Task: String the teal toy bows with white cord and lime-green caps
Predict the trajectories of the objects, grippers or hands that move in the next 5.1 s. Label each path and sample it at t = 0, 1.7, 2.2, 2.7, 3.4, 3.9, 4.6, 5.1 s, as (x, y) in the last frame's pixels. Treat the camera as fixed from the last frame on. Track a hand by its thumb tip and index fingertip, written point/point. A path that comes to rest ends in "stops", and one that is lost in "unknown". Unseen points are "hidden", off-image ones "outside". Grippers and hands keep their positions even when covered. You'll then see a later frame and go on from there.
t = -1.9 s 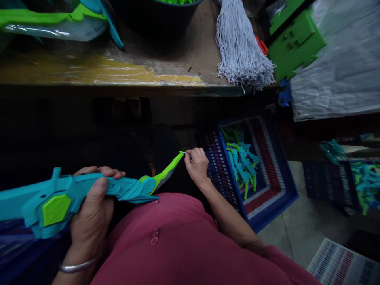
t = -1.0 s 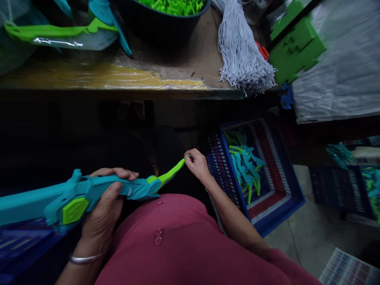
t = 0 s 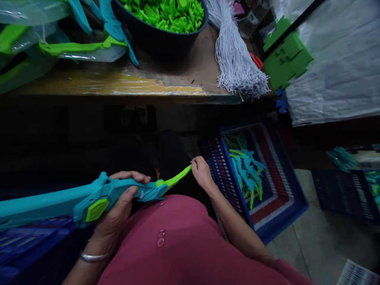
teal and lime toy bow: (97, 203) (151, 207) (160, 229) (159, 210) (158, 206) (151, 207) (149, 206) (155, 207)
white cord: hidden (182, 180) (198, 188) (197, 204) (181, 202) (63, 247) (63, 243) (119, 211)
left hand: (140, 184)/(130, 174) (82, 172)/(114, 161) (79, 188)/(85, 168) (87, 193)/(88, 188) (105, 190)/(103, 194) (78, 239)/(89, 239) (94, 234)/(86, 226) (105, 206)/(97, 201)
right hand: (194, 162)/(191, 163) (122, 176)/(131, 186) (140, 177)/(139, 184) (115, 178)/(102, 190) (119, 186)/(117, 197) (88, 234)/(63, 259) (84, 234)/(62, 257) (81, 224)/(57, 229)

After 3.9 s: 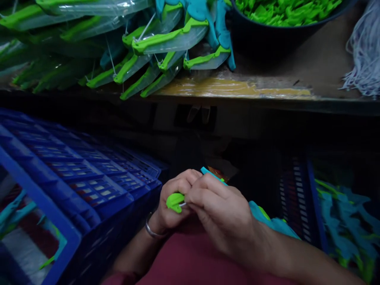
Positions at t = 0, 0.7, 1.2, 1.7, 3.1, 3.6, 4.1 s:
teal and lime toy bow: (252, 211) (249, 208) (252, 212) (244, 208) (249, 209) (248, 208) (251, 210)
white cord: (184, 205) (184, 203) (225, 199) (274, 196) (283, 196) (282, 196) (286, 199)
left hand: (198, 206)/(190, 207) (201, 207)/(190, 197) (202, 188)/(196, 181) (200, 184)/(194, 160) (195, 176)/(198, 181) (197, 171)/(197, 182) (200, 174)/(200, 180)
right hand: (196, 205)/(186, 213) (194, 203)/(186, 212) (193, 195)/(181, 191) (194, 178)/(190, 175) (191, 179)/(202, 182) (205, 178)/(199, 183) (206, 174)/(204, 180)

